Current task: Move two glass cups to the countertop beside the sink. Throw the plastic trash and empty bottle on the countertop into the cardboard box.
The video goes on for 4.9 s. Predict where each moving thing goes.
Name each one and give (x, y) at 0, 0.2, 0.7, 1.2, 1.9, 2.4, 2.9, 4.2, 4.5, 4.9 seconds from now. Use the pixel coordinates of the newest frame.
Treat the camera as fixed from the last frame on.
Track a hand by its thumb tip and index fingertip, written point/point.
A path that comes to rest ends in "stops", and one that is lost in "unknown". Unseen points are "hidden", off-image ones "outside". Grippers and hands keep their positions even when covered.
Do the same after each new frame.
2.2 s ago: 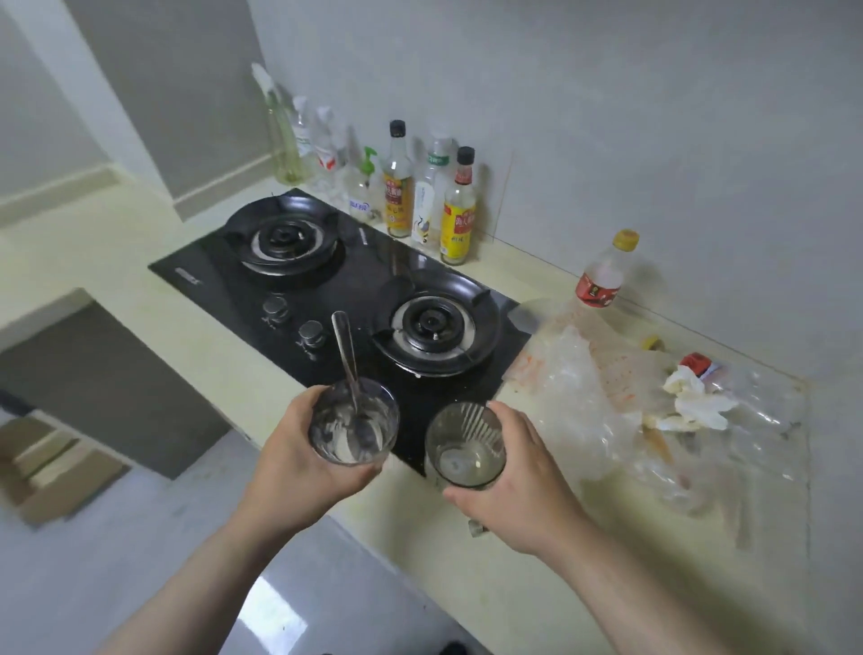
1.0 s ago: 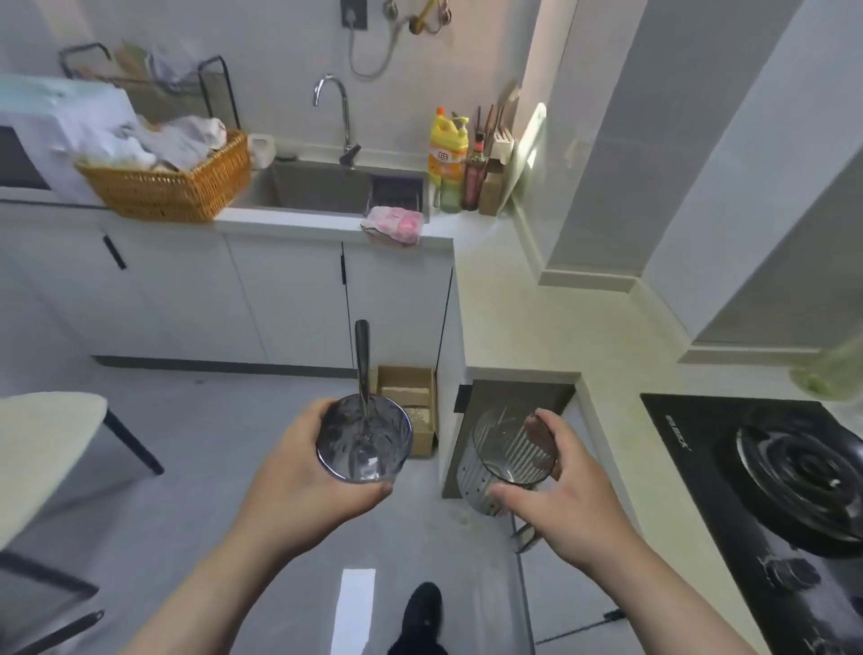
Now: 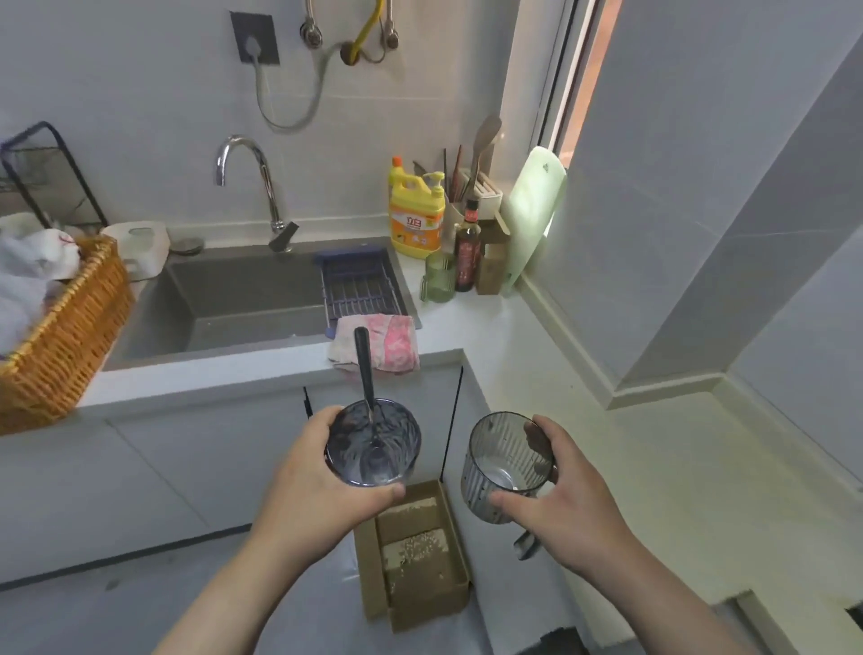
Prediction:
glass cup with spoon: (372, 444) (360, 378) (436, 315) (499, 293) (521, 295) (525, 297) (524, 291) (516, 298) (516, 298) hidden
gray ribbed glass mug: (506, 465) (476, 419) (513, 375) (548, 339) (542, 313) (545, 316) (546, 319) (532, 319) (532, 319) hidden
left hand: (407, 493)/(367, 416) (378, 414)/(359, 343) (440, 340)/(436, 288) (502, 310)/(501, 278) (522, 306)/(522, 281) (525, 306)/(524, 289) (521, 300)/(521, 277) (516, 389)/(549, 378) (543, 622)/(603, 614) outside
right hand: (485, 505)/(523, 412) (451, 438)/(499, 371) (486, 370)/(542, 339) (528, 334)/(557, 317) (523, 305)/(549, 289) (527, 308)/(551, 296) (537, 307)/(572, 303) (548, 491)/(612, 490) outside unknown

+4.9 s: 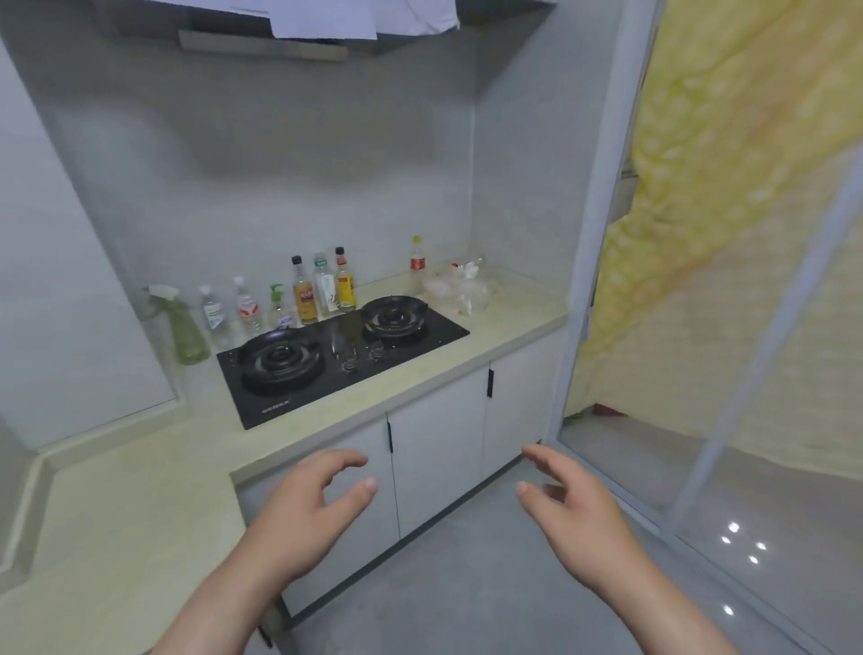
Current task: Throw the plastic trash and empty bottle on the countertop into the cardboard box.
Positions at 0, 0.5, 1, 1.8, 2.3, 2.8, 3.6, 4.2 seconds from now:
left hand: (371, 477)/(370, 457) (434, 374)/(431, 365) (468, 327)/(467, 318) (516, 273)/(510, 267) (477, 270)/(473, 263) (475, 271)/(468, 268) (472, 294)/(447, 285) (457, 286)/(459, 288)
right hand: (517, 484)/(517, 443) (534, 366)/(533, 342) (550, 318)/(546, 303) (566, 267)/(560, 256) (520, 259)/(516, 247) (503, 256)/(497, 252) (490, 267)/(482, 266) (474, 267)/(469, 260)

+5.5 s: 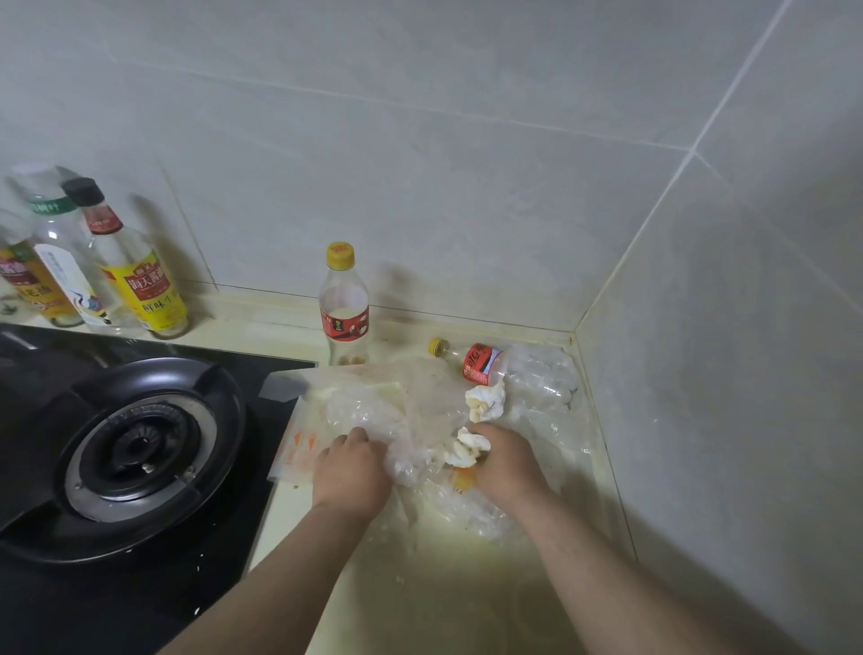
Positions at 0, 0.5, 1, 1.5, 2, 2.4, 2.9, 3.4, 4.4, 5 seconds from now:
translucent plastic bag: (367, 432) (369, 439) (367, 407) (369, 406) (362, 406) (346, 394) (211, 407) outside hidden hidden
clear plastic bags with stained tissue: (475, 459) (472, 470) (475, 465) (473, 466) (463, 462) (473, 467) (463, 483) (381, 539) outside hidden
small white tissue scrap: hidden hidden hidden hidden hidden hidden (331, 360) (31, 626) hidden hidden
left hand: (369, 463)/(382, 454) (423, 478)/(397, 410) (450, 394)/(397, 401) (415, 406)/(406, 412) (388, 418)/(396, 420) (352, 402)/(360, 412) (196, 414)/(214, 419) outside unknown
right hand: (472, 465)/(461, 442) (483, 456)/(469, 425) (480, 456)/(460, 438) (448, 438)/(457, 436) (471, 464)/(452, 441) (492, 444)/(490, 444) (482, 458)/(480, 463) (377, 544)/(374, 564) unknown

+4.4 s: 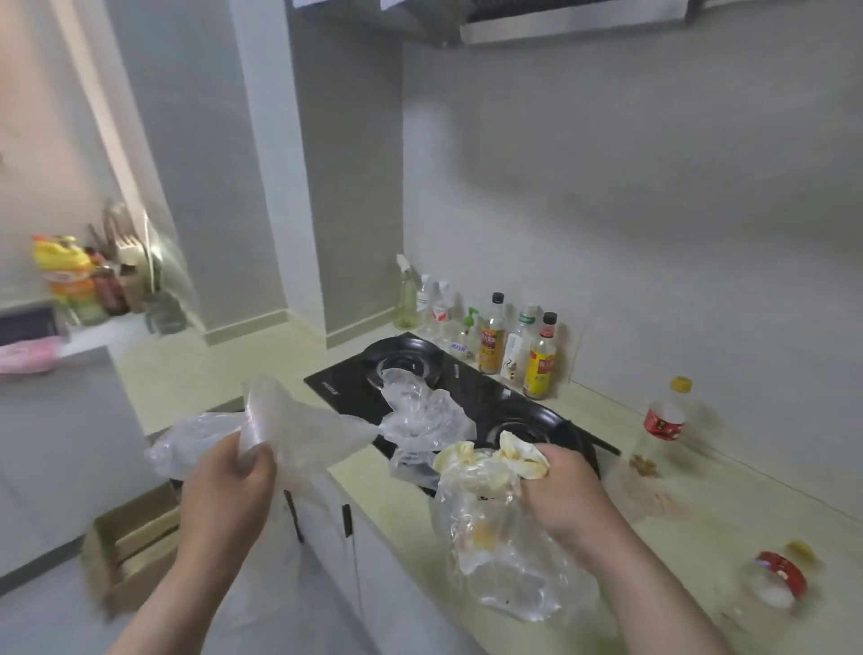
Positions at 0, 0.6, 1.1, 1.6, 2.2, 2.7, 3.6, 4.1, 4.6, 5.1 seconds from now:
translucent plastic bag: (267, 443) outside outside outside outside outside (89, 501) (102, 509) (109, 524) (107, 525)
clear plastic bags with stained tissue: (485, 506) (138, 521) outside outside outside outside (122, 510) (132, 525) (146, 541) (149, 539)
left hand: (260, 446)/(270, 468) outside outside outside outside outside (96, 502)/(100, 500) (90, 515)/(101, 514) (113, 540)/(120, 532) (83, 528)/(84, 518)
right hand: (497, 470)/(503, 484) (180, 465)/(165, 481) outside outside outside outside (128, 490)/(128, 493) (137, 504)/(139, 511) (133, 531)/(150, 528) (105, 519)/(118, 511)

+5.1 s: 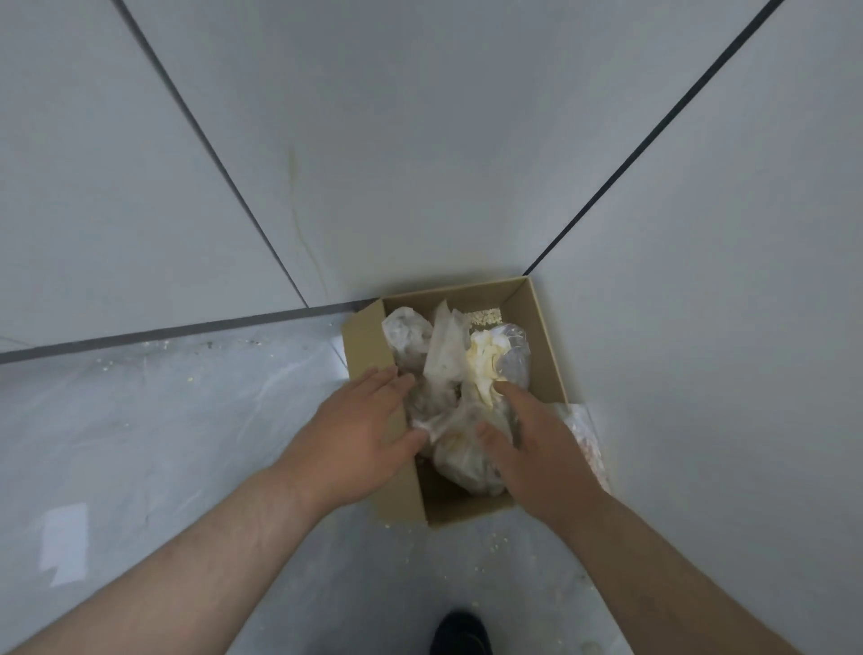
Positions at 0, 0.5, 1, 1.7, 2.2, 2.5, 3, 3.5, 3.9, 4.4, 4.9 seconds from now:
right hand: (477, 413)/(488, 377) (781, 644)/(715, 438) unknown

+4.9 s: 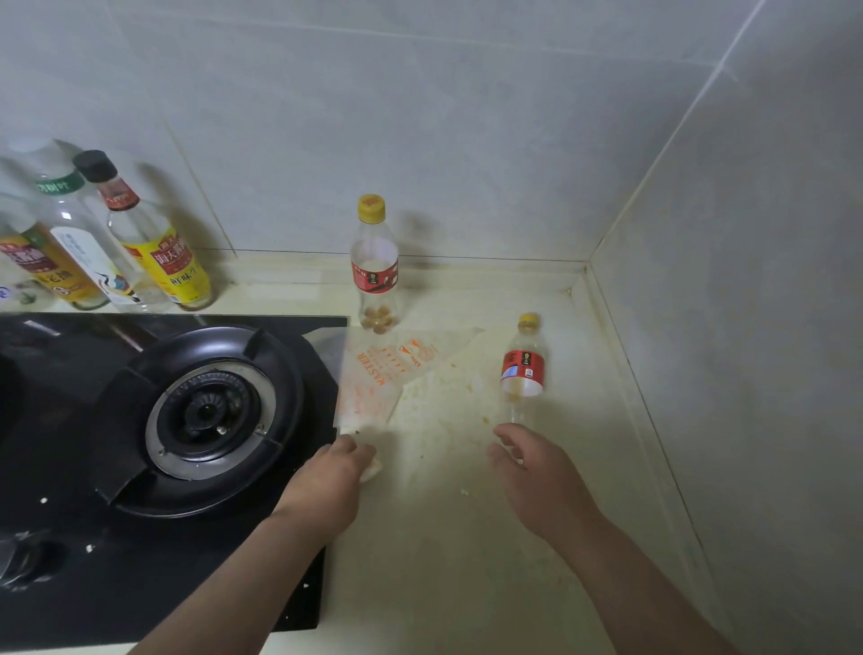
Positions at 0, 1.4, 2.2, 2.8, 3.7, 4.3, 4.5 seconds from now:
small white tissue scrap: (369, 467) (384, 383) (289, 347) (253, 367) (257, 372) (160, 487) (132, 597)
plastic wrapper with orange print: (398, 361) (413, 349) (323, 309) (274, 331) (288, 334) (192, 448) (183, 563)
empty cola bottle with yellow cap: (520, 384) (521, 372) (340, 189) (328, 200) (407, 199) (480, 325) (487, 421)
empty cola bottle with yellow cap: (375, 267) (375, 267) (375, 267) (361, 279) (405, 299) (456, 403) (455, 480)
left hand: (352, 475)/(373, 455) (371, 383)/(375, 394) (276, 344)/(283, 345) (225, 361)/(234, 367) (237, 377)/(248, 371) (120, 567)/(119, 548) outside
right hand: (492, 442)/(492, 424) (512, 387)/(518, 382) (322, 211)/(340, 197) (305, 214)/(326, 197) (382, 221)/(393, 216) (469, 378)/(472, 341) (481, 525)/(474, 459)

